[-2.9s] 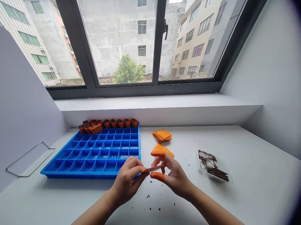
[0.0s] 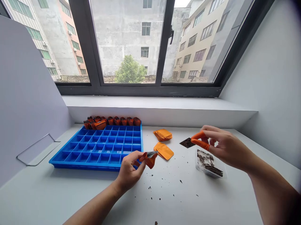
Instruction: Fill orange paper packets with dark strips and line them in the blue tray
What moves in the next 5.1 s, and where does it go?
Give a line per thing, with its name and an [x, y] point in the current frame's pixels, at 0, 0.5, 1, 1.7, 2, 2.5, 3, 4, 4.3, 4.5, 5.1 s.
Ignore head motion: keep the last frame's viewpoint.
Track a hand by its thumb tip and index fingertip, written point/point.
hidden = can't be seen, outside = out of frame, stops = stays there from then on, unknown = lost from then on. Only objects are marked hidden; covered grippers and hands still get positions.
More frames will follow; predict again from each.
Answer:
orange paper packet: [150, 159] [149, 156] [151, 156] [151, 156] [151, 157] [152, 158] [149, 153] [147, 146] [147, 148] [147, 148] [145, 150]
dark strip: [187, 143] [154, 142] [153, 144] [150, 148] [149, 149] [149, 153] [145, 148] [142, 142] [145, 144] [144, 144] [142, 148]
left hand: [147, 159]/[150, 159] [146, 159]/[149, 157] [147, 159]/[149, 158] [148, 159]/[148, 159] [148, 161]/[147, 159] [150, 163]/[148, 160] [146, 159]/[143, 159] [140, 153]/[143, 147] [140, 154]/[143, 148] [140, 155]/[144, 148] [141, 154]/[144, 152]
right hand: [194, 141]/[195, 143] [159, 138]/[158, 139] [158, 139]/[158, 140] [153, 145]/[155, 146] [151, 147]/[154, 148] [150, 150]/[152, 152] [152, 151]/[152, 146] [153, 144]/[148, 142] [154, 147]/[152, 147] [155, 146]/[151, 147] [150, 148]/[149, 151]

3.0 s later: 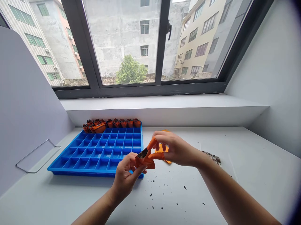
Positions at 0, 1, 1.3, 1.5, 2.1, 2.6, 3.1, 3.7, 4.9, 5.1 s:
orange paper packet: [145, 161] [143, 153] [144, 155] [144, 155] [142, 156] [144, 157] [140, 155] [108, 128] stops
dark strip: [143, 154] [140, 147] [143, 149] [143, 148] [141, 154] [145, 155] hidden hidden hidden hidden
left hand: [144, 166]/[142, 166] [139, 159]/[142, 152] [138, 160]/[142, 153] [138, 161]/[143, 153] [139, 160]/[143, 157] [139, 160]/[143, 156] [139, 160]/[140, 154] [140, 163]/[140, 161] stops
right hand: [150, 157]/[150, 152] [151, 149]/[146, 147] [152, 153]/[151, 152] [154, 151]/[150, 152] [149, 153]/[148, 157] [143, 159]/[142, 152] [144, 150]/[146, 153] [114, 125]/[108, 126] [109, 127]/[106, 129] [109, 129]/[107, 126]

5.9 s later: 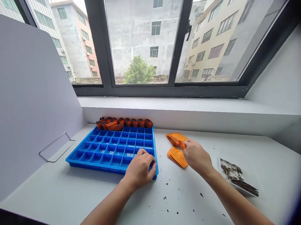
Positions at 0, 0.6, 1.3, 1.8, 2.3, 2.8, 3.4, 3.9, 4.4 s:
orange paper packet: [179, 157] [176, 155] [170, 156] [167, 166] [173, 172] [173, 177] [169, 166] [173, 170] [171, 166]
left hand: [154, 164]/[155, 165] [155, 164]/[156, 164] [158, 165]/[159, 152] [162, 166]/[161, 169] [169, 174]/[169, 171] [171, 179]/[173, 177] [166, 168]/[170, 176] [168, 172]/[174, 179] [168, 171]/[171, 175]
right hand: [184, 144]/[182, 150] [178, 162]/[184, 163] [175, 154]/[179, 158] [171, 169]/[169, 162] [170, 173]/[174, 173] [166, 176]/[179, 175] [187, 155]/[186, 146] [242, 180]/[242, 181] [255, 170]/[251, 181]

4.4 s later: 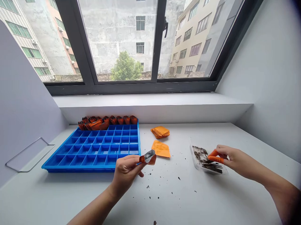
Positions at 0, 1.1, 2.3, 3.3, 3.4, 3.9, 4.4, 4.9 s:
dark strip: [210, 161] [157, 154] [152, 159] [154, 154] [153, 153] [151, 154] hidden hidden
right hand: [215, 151]/[214, 161] [167, 145]/[167, 150] [156, 156]/[156, 157] [154, 158]/[157, 153] [155, 158]/[158, 153] [155, 158]/[157, 157] [154, 159]/[155, 157] [152, 162]/[152, 158]

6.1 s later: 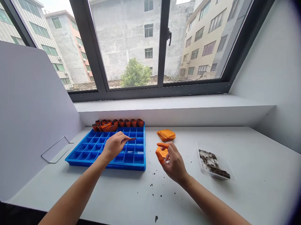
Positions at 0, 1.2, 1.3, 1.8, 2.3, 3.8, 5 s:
orange paper packet: [130, 139] [112, 127] stops
orange paper packet: hidden hidden hidden hidden hidden [165, 148] [154, 166]
left hand: [127, 138]/[130, 138] [112, 129]/[114, 130] [112, 128]/[115, 128] [112, 128]/[113, 126] [112, 129]/[112, 125] [151, 162]/[156, 156] [157, 168]/[159, 162]
right hand: [158, 151]/[158, 145] [158, 158]/[155, 153] [158, 158]/[154, 152] [159, 156]/[155, 150] [161, 151]/[160, 148] [171, 145]/[170, 148] [156, 164]/[160, 165]

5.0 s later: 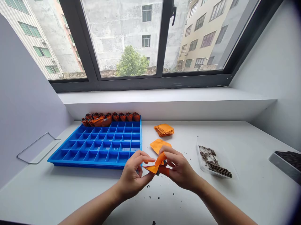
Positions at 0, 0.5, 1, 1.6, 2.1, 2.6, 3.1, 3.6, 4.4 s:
orange paper packet: [152, 169] [160, 165] [160, 165] [157, 160] [152, 156] [152, 155] [147, 153] [144, 150] [140, 148]
dark strip: hidden hidden [217, 166] [209, 151] [150, 148] [149, 149] [147, 147] [145, 144] [141, 142]
left hand: [155, 171]/[157, 164] [152, 168]/[161, 163] [150, 168]/[160, 162] [149, 164]/[158, 159] [146, 158]/[152, 160] [146, 157]/[151, 160] [141, 155]/[150, 155] [138, 153]/[146, 153] [134, 153]/[143, 151]
right hand: [154, 166]/[159, 167] [155, 170]/[164, 165] [221, 160]/[221, 164] [211, 148]/[217, 153] [154, 138]/[158, 141] [156, 142]/[158, 144] [150, 144]/[151, 145] [150, 141]/[148, 142] [146, 144]/[149, 144]

